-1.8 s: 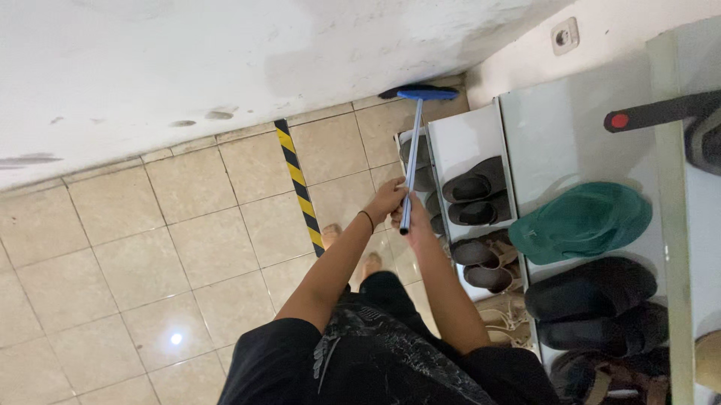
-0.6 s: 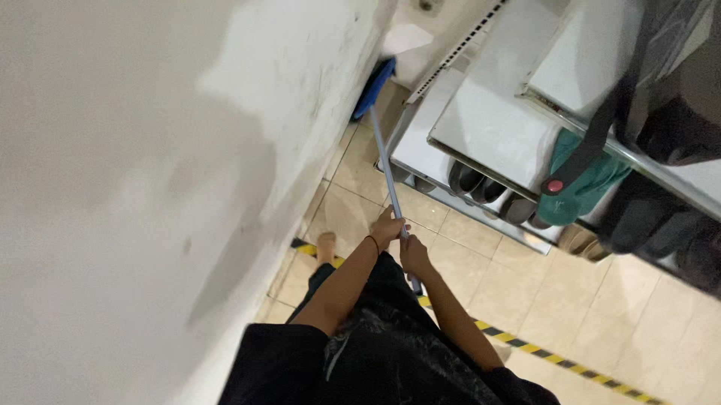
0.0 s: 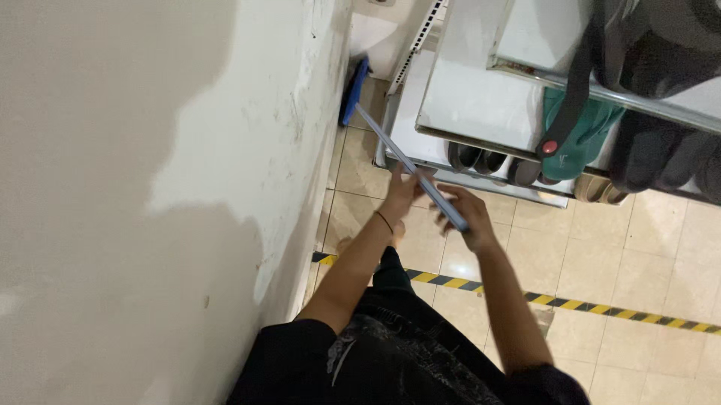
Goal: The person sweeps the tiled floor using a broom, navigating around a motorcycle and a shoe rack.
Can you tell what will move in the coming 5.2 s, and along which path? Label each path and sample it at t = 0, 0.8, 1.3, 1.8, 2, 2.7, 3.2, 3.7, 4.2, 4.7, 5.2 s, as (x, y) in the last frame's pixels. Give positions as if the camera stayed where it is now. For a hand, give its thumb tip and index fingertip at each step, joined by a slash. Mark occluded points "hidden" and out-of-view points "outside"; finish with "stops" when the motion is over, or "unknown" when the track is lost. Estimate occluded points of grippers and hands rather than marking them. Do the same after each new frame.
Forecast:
blue broom with black bristles: (397, 152) (394, 183) (394, 226) (417, 259) (429, 280) (391, 382) outside (382, 389) (383, 384) outside outside
left hand: (420, 173)/(414, 163) (421, 193)/(418, 182) (420, 236)/(420, 223) (441, 252)/(434, 245) (460, 263)/(449, 258) (417, 335)/(409, 335) (411, 361)/(406, 360) (403, 348)/(396, 345) (389, 331)/(388, 325) outside outside
right hand: (445, 202)/(437, 199) (456, 193)/(447, 208) (446, 259)/(440, 262) (480, 272)/(480, 277) (501, 280)/(501, 282) (449, 354)/(456, 361) (446, 400)/(445, 403) (427, 337)/(416, 331) (410, 323)/(406, 319) outside outside

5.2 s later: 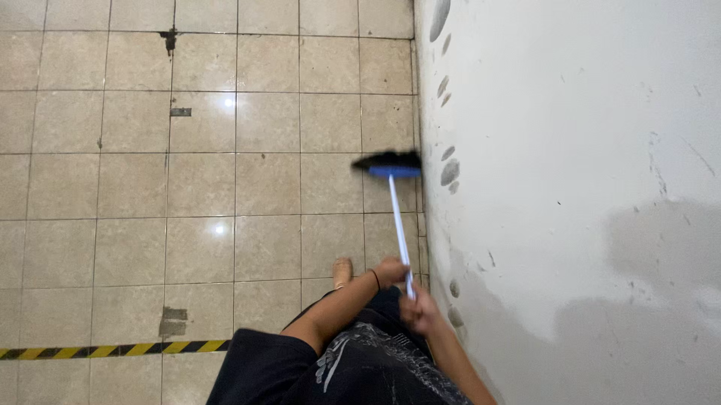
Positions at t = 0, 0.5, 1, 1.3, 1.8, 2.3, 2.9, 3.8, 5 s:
blue broom with black bristles: (399, 223) (356, 179) (358, 209) (358, 153) (329, 217) (312, 117) (349, 83) (389, 80) (407, 67)
left hand: (412, 266)/(413, 268) (383, 215)/(390, 216) (410, 215)/(412, 217) (397, 182)/(397, 188) (376, 214)/(381, 214) (363, 146)/(364, 151) (378, 125)/(379, 129) (409, 129)/(411, 134) (424, 96)/(429, 107)
right hand: (412, 280)/(409, 290) (409, 246)/(409, 258) (429, 235)/(435, 242) (416, 214)/(421, 215) (391, 220)/(391, 231) (373, 157)/(373, 168) (373, 135)/(368, 145) (414, 123)/(418, 138) (421, 100)/(417, 110)

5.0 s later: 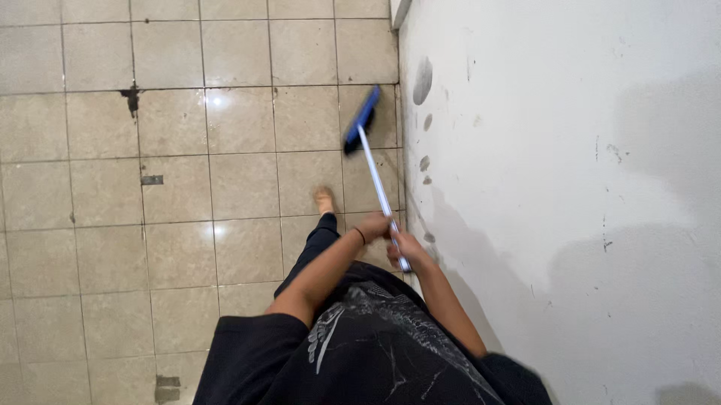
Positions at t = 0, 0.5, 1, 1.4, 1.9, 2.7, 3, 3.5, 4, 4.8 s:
blue broom with black bristles: (377, 183) (354, 161) (309, 67) (371, 70) outside outside outside outside outside outside
left hand: (397, 213)/(402, 225) (385, 192)/(387, 201) (348, 129)/(350, 128) (379, 120)/(378, 123) (323, 61)/(328, 66) (328, 13)/(340, 23) (334, 9)/(343, 23) outside outside outside
right hand: (391, 227)/(387, 239) (384, 205)/(377, 217) (347, 126)/(340, 136) (385, 113)/(383, 126) (341, 13)/(340, 26) outside/(349, 7) (358, 12)/(357, 22) outside outside outside

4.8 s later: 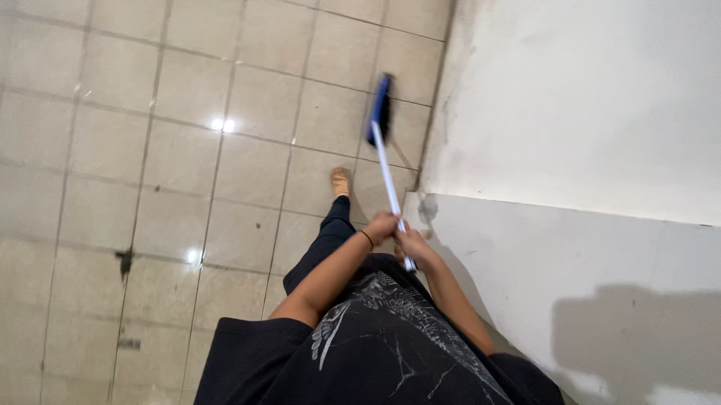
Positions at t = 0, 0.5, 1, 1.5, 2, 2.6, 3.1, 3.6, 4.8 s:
blue broom with black bristles: (388, 180) (423, 146) (445, 163) (436, 100) (455, 195) (437, 90) (441, 132) outside (476, 22)
left hand: (403, 212)/(406, 220) (432, 180)/(434, 186) (458, 213)/(459, 224) (438, 138)/(441, 143) (464, 247)/(462, 257) (428, 148)/(427, 149) (437, 188)/(435, 172) (443, 69)/(431, 71) (475, 82)/(481, 87)
right hand: (399, 229)/(398, 238) (420, 191)/(416, 193) (454, 218)/(447, 233) (429, 146)/(436, 143) (467, 251)/(460, 262) (425, 146)/(423, 154) (437, 181)/(431, 192) (451, 63)/(457, 69) (494, 77)/(484, 87)

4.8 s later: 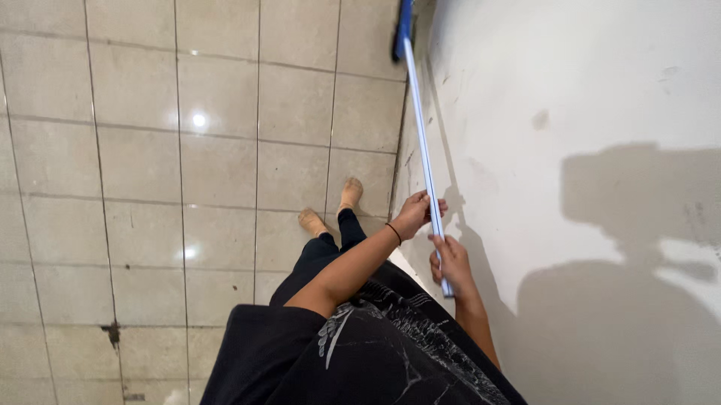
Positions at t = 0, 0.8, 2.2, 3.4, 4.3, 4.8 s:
blue broom with black bristles: (424, 146) (274, 170) (234, 264) (135, 214) (48, 253) outside
left hand: (427, 198)/(435, 198) (336, 208)/(342, 211) (271, 229)/(275, 225) (190, 208)/(190, 198) (95, 230)/(93, 229) (49, 278)/(48, 276)
right hand: (437, 238)/(429, 240) (340, 245)/(343, 257) (279, 245)/(289, 244) (191, 242)/(198, 247) (79, 251)/(86, 259) (17, 298)/(29, 301)

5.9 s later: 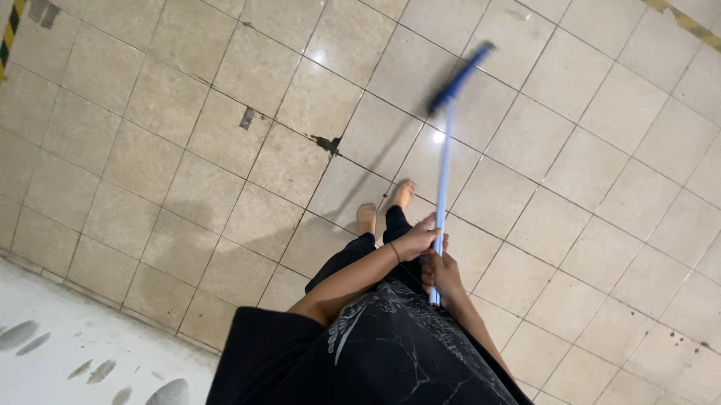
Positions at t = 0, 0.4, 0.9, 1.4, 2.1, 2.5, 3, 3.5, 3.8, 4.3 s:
blue broom with black bristles: (443, 186) (314, 108) (466, 118) (410, 55) outside outside outside outside outside outside
left hand: (440, 230)/(444, 214) (355, 148)/(349, 138) (477, 170)/(468, 158) (444, 117)/(427, 110) outside outside outside outside outside outside
right hand: (431, 250)/(427, 258) (359, 155)/(355, 166) (482, 174)/(469, 181) (453, 115)/(443, 128) outside outside/(386, 1) outside outside outside outside

